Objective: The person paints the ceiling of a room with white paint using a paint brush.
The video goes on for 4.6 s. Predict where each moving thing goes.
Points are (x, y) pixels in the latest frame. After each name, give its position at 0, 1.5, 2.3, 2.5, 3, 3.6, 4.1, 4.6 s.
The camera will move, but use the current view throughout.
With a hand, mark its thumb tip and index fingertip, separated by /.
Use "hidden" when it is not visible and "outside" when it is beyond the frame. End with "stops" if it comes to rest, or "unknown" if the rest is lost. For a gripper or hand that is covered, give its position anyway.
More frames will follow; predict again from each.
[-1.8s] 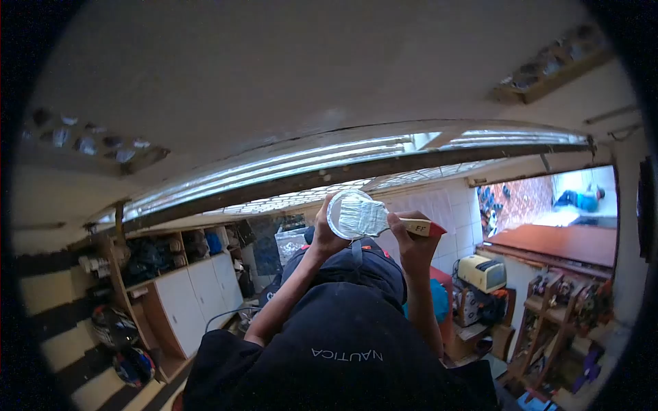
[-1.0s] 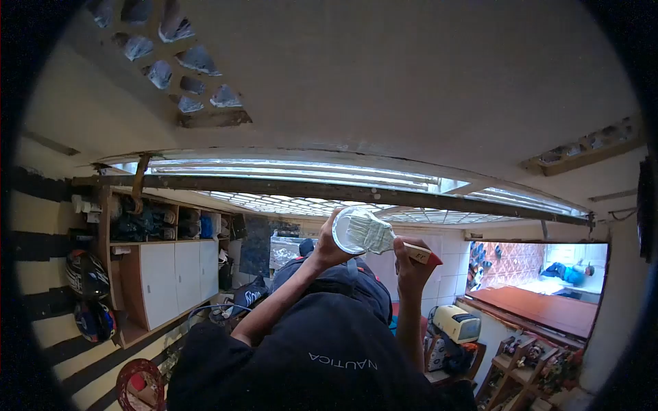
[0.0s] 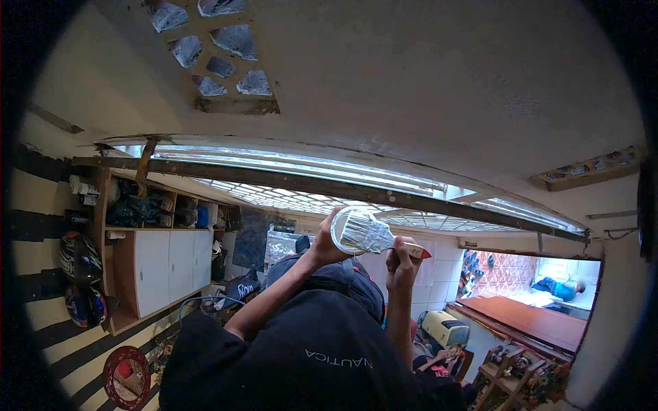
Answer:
plastic cup of white paint: (353, 230) (352, 230) (345, 219) (345, 210) (341, 198) (340, 197) (341, 205) (343, 205)
paint brush with red-tipped handle: (389, 241) (389, 239) (385, 254) (394, 251) (401, 161) (601, 213) (380, 160) (354, 222)
left hand: (367, 246)/(362, 217) (365, 245)/(359, 213) (356, 238)/(349, 208) (355, 228)/(348, 206) (360, 216)/(353, 185) (360, 217)/(350, 185) (358, 224)/(344, 194) (360, 226)/(346, 193)
right hand: (399, 239)/(398, 243) (398, 234)/(396, 240) (381, 265)/(390, 250) (391, 265)/(402, 251) (385, 178)/(394, 144) (554, 230)/(610, 153) (370, 181)/(371, 150) (350, 233)/(330, 192)

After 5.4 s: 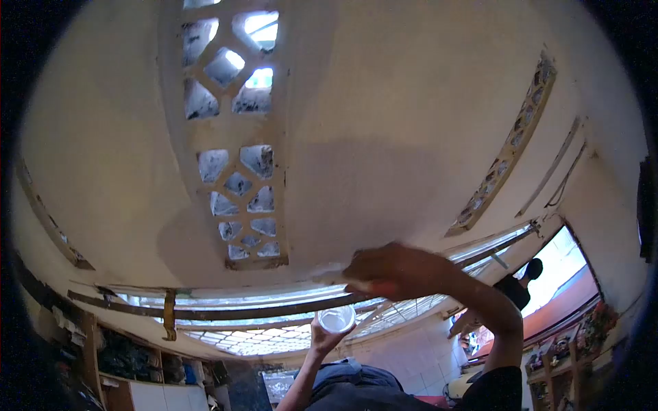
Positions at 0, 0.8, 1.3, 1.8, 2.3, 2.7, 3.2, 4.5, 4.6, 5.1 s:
plastic cup of white paint: (336, 317) (338, 315) (338, 315) (344, 317) (352, 318) (350, 318) (352, 314) (358, 319) stops
paint brush with red-tipped handle: (353, 282) (374, 281) (531, 61) (358, 254) (502, 191) (392, 242) (564, 67) (385, 270) (401, 245) (439, 209)
left hand: (354, 324)/(335, 310) (355, 323)/(340, 313) (358, 321)/(344, 311) (359, 322)/(344, 312) (368, 327)/(350, 310) (367, 325)/(347, 308) (369, 320)/(353, 308) (374, 328)/(354, 309) (375, 327)/(356, 309) (381, 326)/(363, 307)
right hand: (360, 297)/(344, 279) (382, 297)/(364, 276) (533, 84)/(534, 52) (367, 268)/(350, 250) (473, 210)/(465, 181) (393, 252)/(387, 238) (557, 79)/(559, 51) (394, 285)/(382, 269) (405, 252)/(398, 243) (586, 76)/(585, 57)

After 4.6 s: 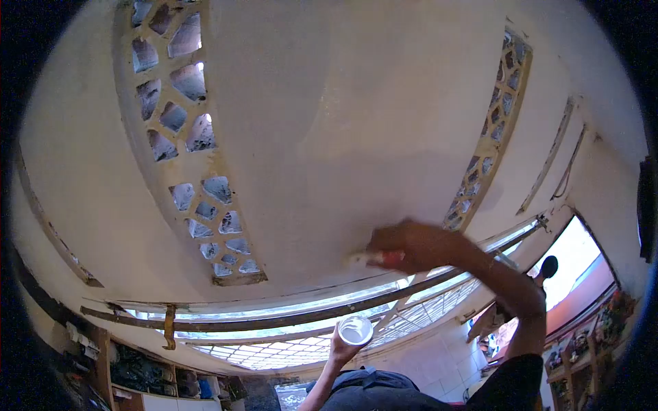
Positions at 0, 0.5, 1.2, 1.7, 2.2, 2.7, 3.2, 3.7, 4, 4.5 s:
plastic cup of white paint: (355, 330) (358, 329) (353, 327) (359, 330) (360, 335) (366, 330) (379, 339) (386, 343) (383, 345) (362, 349)
paint brush with red-tipped handle: (371, 258) (400, 218) (454, 131) (414, 191) (381, 291) (420, 307) (452, 319) (418, 338) (400, 337) (381, 343)
left hand: (371, 339)/(352, 321) (377, 337)/(358, 319) (371, 334)/(352, 316) (377, 340)/(357, 321) (376, 342)/(359, 325) (383, 339)/(369, 321) (392, 352)/(384, 328) (396, 351)/(384, 330) (395, 353)/(382, 333) (373, 364)/(362, 345)
right hand: (373, 265)/(370, 256) (539, 27)/(533, 4) (444, 149)/(453, 117) (415, 234)/(411, 212) (388, 307)/(375, 296) (520, 70)/(524, 56) (457, 323)/(461, 315) (417, 335)/(419, 335) (400, 339)/(402, 336) (381, 353)/(383, 345)

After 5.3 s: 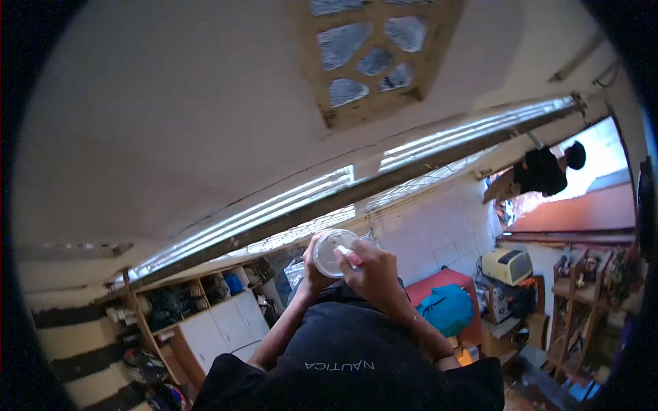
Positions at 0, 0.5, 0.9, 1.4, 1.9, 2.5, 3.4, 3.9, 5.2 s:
plastic cup of white paint: (334, 253) (338, 253) (340, 252) (335, 255) (338, 253) (345, 243) (328, 241) (325, 244) (326, 255)
paint brush with red-tipped handle: (343, 254) (347, 251) (349, 250) (341, 252) (347, 250) (354, 242) (357, 240) (363, 243) (364, 260)
left hand: (349, 259)/(334, 237) (351, 258)/(333, 235) (352, 257)/(334, 235) (346, 259)/(326, 236) (349, 256)/(330, 233) (356, 249)/(339, 225) (347, 250)/(327, 225) (344, 255)/(327, 228) (345, 271)/(327, 236)
right hand: (341, 257)/(350, 255) (341, 252)/(355, 254) (341, 254)/(351, 251) (334, 257)/(345, 255) (339, 254)/(350, 253) (347, 245)/(355, 243) (352, 237)/(359, 239) (363, 237)/(370, 239) (363, 256)/(369, 265)

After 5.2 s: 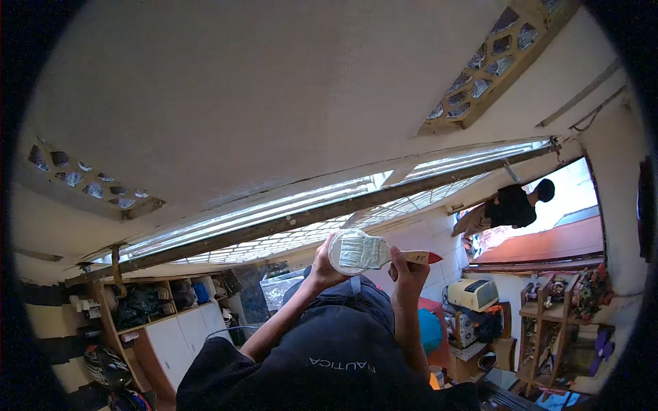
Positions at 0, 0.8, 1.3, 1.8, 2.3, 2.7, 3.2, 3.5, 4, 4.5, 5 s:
plastic cup of white paint: (350, 252) (341, 252) (343, 249) (349, 240) (353, 235) (344, 228) (338, 214) stops
paint brush with red-tipped handle: (391, 254) (384, 258) (389, 262) (395, 257) (393, 243) (402, 236) (380, 182) (415, 145) (368, 197) (381, 211) (581, 29)
left hand: (366, 267)/(352, 234) (356, 270)/(346, 234) (356, 268)/(349, 235) (366, 260)/(355, 222) (370, 254)/(358, 224) (361, 242)/(354, 225) (362, 229)/(341, 194) (362, 228)/(343, 197) (363, 223)/(349, 194) (362, 225)/(349, 205) (361, 223)/(347, 199)
right hand: (391, 249)/(395, 259) (393, 254)/(390, 257) (396, 260)/(394, 258) (394, 263)/(397, 255) (390, 249)/(391, 241) (405, 245)/(406, 233) (374, 198)/(370, 177) (418, 169)/(412, 132) (376, 210)/(359, 187) (397, 224)/(374, 200) (488, 90)/(499, 57)

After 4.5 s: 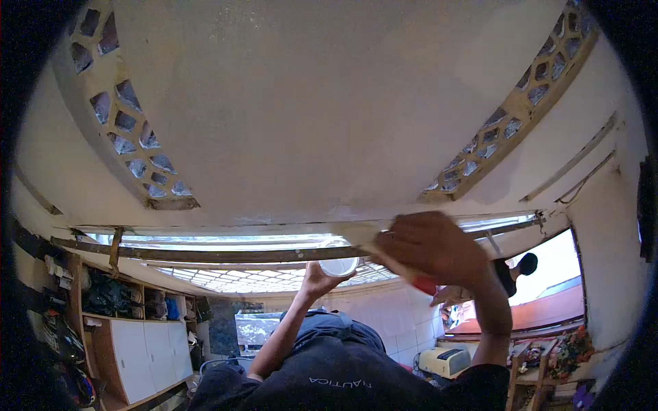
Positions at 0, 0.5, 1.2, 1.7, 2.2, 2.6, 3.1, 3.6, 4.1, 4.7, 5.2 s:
paint brush with red-tipped handle: (383, 252) (538, 128) (364, 245) (373, 251) (411, 239) (518, 129) (436, 177) (402, 191) (424, 202) (427, 192) (508, 62)
left hand: (355, 273)/(346, 254) (355, 270)/(346, 248) (353, 277)/(347, 265) (347, 272)/(338, 257) (352, 265)/(340, 247) (340, 252)/(342, 243) (347, 266)/(339, 247) (347, 261)/(345, 244) (350, 258)/(346, 244) (343, 254)/(342, 242) (354, 266)/(342, 247)
right hand: (393, 263)/(380, 242) (468, 172)/(478, 153) (375, 257)/(361, 244) (383, 265)/(367, 244) (414, 258)/(410, 237) (499, 158)/(517, 137) (436, 200)/(432, 167) (415, 224)/(401, 205) (424, 210)/(423, 182) (428, 214)/(424, 181) (507, 97)/(513, 58)

